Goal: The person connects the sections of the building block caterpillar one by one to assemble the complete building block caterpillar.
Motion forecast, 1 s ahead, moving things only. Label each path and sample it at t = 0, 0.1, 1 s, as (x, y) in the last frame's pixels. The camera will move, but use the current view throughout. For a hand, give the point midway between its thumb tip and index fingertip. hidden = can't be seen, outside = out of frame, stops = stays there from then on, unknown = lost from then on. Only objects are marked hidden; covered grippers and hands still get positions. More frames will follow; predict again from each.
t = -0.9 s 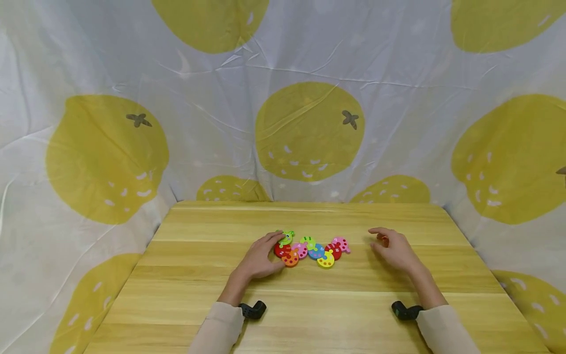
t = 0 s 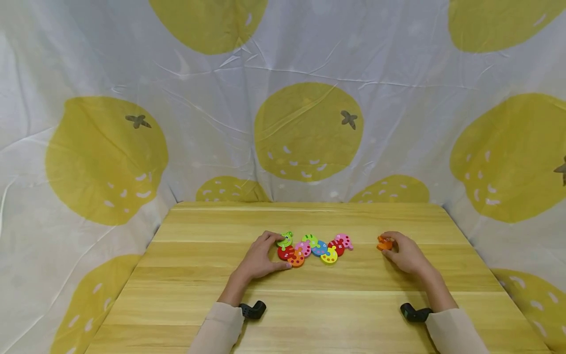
orange caterpillar block: (385, 244) (384, 245) (369, 244)
right hand: (377, 244) (376, 245) (362, 243)

